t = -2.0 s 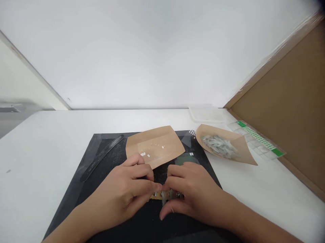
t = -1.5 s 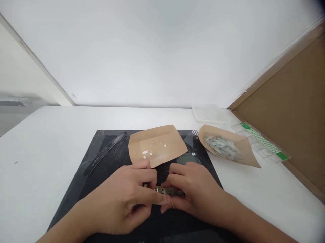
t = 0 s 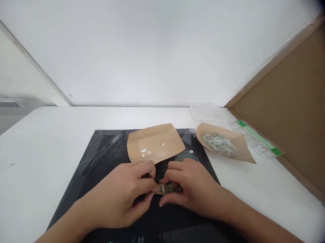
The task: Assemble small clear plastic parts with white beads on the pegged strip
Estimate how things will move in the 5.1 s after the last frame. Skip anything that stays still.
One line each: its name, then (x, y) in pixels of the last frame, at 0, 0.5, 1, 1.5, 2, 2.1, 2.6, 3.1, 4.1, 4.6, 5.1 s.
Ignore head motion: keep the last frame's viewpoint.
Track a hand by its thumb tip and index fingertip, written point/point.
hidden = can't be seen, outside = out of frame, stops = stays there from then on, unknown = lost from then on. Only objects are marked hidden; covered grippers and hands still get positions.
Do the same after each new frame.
left hand: (148, 193)/(155, 198) (160, 196)/(165, 198) (166, 196)/(161, 197) (166, 195)/(158, 201) (168, 193)/(159, 199) (167, 191)/(159, 198) (165, 191)/(161, 193) (167, 204)/(160, 192) (162, 192)/(166, 177) (162, 190)/(161, 183) (165, 194)/(161, 185)
right hand: (158, 207)/(165, 186) (158, 212)/(166, 186) (170, 203)/(170, 173) (171, 179)/(171, 171) (172, 178)/(170, 171) (172, 176)/(171, 170) (172, 179)/(170, 172) (172, 207)/(170, 185) (172, 202)/(172, 187) (180, 205)/(169, 180) (177, 208)/(170, 184)

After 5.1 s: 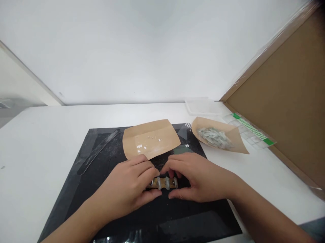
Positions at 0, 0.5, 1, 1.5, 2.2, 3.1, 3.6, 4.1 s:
translucent plastic nail tip: (159, 183) (159, 183) (160, 182) (159, 183) (160, 182) (157, 161) (156, 160) (145, 155)
left hand: (161, 187)/(157, 179) (161, 188)/(159, 182) (156, 181)/(159, 183) (156, 181)/(158, 184) (156, 180)/(160, 181) (154, 166)/(159, 164) (152, 163)/(158, 161) (142, 156)/(144, 155)
right hand: (173, 200)/(166, 177) (170, 197)/(165, 180) (168, 193)/(166, 181) (168, 192)/(166, 181) (167, 198)/(166, 181) (162, 171)/(161, 169) (163, 168)/(162, 169) (165, 166)/(162, 166)

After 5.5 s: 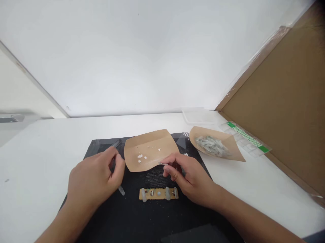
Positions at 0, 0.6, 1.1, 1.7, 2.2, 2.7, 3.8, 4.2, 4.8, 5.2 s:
small shiny metal holder: (163, 164) (158, 177) (159, 179) (160, 187) (158, 188) (157, 188) (155, 182) stops
left hand: (118, 158)/(114, 168) (151, 180)/(156, 174) (152, 179)/(159, 180) (153, 191)/(162, 196) (150, 190)/(156, 196) (150, 184)/(152, 194) (149, 173)/(151, 182) (149, 171)/(150, 179) (149, 166)/(149, 175) (147, 163)/(151, 171)
right hand: (166, 166)/(161, 165) (160, 179)/(158, 183) (160, 180)/(159, 185) (162, 184)/(158, 190) (162, 185)/(158, 189) (163, 185)/(159, 186) stops

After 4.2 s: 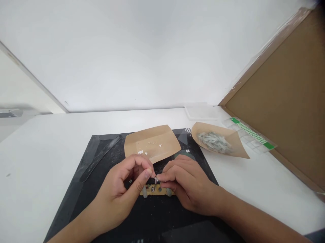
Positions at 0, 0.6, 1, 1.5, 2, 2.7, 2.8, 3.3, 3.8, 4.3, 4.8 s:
small shiny metal holder: (157, 180) (157, 181) (157, 181) (157, 181) (157, 182) (158, 183) (159, 182) (166, 173) (164, 174) stops
left hand: (150, 168)/(151, 175) (150, 163)/(150, 172) (148, 160)/(151, 168) (148, 162)/(148, 168) (147, 166)/(144, 163) (155, 177)/(146, 172) (157, 179)/(147, 173) (145, 169)/(153, 163) (140, 160)/(144, 157) (137, 153)/(134, 150) (139, 156)/(137, 157)
right hand: (163, 182)/(161, 182) (163, 183)/(161, 183) (164, 181)/(161, 182) (163, 183)/(161, 183) (164, 183)/(160, 184) (164, 181)/(161, 181) (165, 180)/(162, 179) (170, 171)/(167, 172) (170, 172)/(166, 172) stops

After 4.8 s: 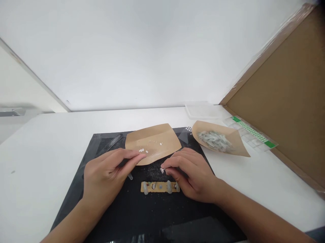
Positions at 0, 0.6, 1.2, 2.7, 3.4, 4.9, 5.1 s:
small shiny metal holder: (162, 170) (160, 171) (165, 173) (163, 177) (161, 184) (160, 188) (160, 188)
left hand: (140, 154)/(137, 155) (134, 152)/(140, 143) (156, 203)/(151, 188) (155, 182)/(161, 183) (154, 187)/(159, 190) (158, 188)/(162, 193) (157, 187)/(161, 192)
right hand: (169, 170)/(165, 168) (167, 171)/(163, 170) (164, 177)/(163, 174) (168, 189)/(162, 174) (167, 193)/(160, 178) (168, 171)/(162, 168) (169, 170)/(161, 167)

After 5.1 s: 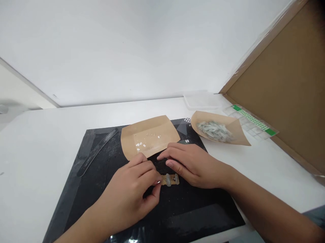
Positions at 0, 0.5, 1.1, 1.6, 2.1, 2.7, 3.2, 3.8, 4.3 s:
left hand: (156, 181)/(160, 186) (156, 181)/(159, 186) (158, 182)/(162, 181) (159, 180)/(163, 183) (156, 182)/(162, 182) (157, 180)/(160, 181) (160, 179)/(162, 179) (160, 179)/(162, 178) (153, 176)/(155, 175)
right hand: (168, 163)/(159, 161) (166, 169)/(162, 166) (176, 196)/(163, 174) (174, 193)/(164, 176) (173, 188)/(165, 177) stops

